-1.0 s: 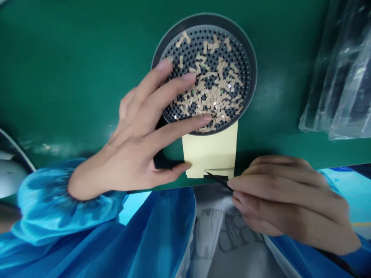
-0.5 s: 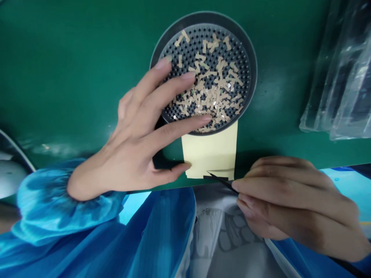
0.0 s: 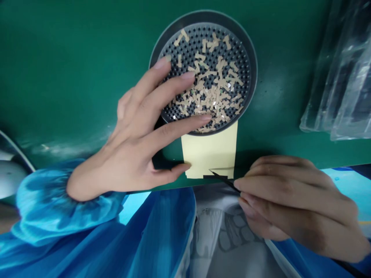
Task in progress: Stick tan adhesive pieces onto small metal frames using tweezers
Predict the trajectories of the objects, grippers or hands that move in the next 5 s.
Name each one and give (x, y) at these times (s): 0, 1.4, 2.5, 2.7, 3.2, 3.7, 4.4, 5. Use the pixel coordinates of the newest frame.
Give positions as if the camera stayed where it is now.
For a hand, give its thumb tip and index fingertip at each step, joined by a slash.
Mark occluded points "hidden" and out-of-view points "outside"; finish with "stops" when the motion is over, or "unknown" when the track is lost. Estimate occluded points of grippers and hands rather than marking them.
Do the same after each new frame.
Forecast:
black tweezers: (267, 203) (305, 197) (285, 174) (292, 179) (277, 183) (293, 194) (253, 182) (254, 188)
small square metal frame: hidden hidden hidden hidden outside outside (149, 105) (174, 190)
right hand: (237, 190)/(256, 218) (263, 183)/(273, 187) (253, 174)/(251, 156) (260, 185)/(254, 165) (235, 192)/(248, 168) (238, 204)/(253, 180) (220, 185)/(224, 181) (221, 191)/(225, 181)

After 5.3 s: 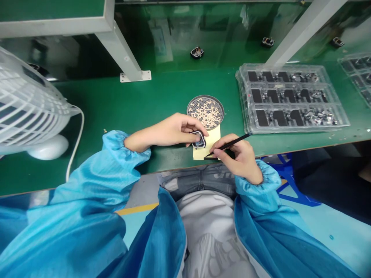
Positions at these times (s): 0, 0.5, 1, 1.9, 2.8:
black tweezers: (228, 145) (249, 137) (235, 141) (234, 141) (232, 136)
right hand: (214, 152)/(216, 148) (231, 138)/(237, 136) (218, 143)/(218, 140) (215, 147)/(217, 141) (223, 144)/(227, 142)

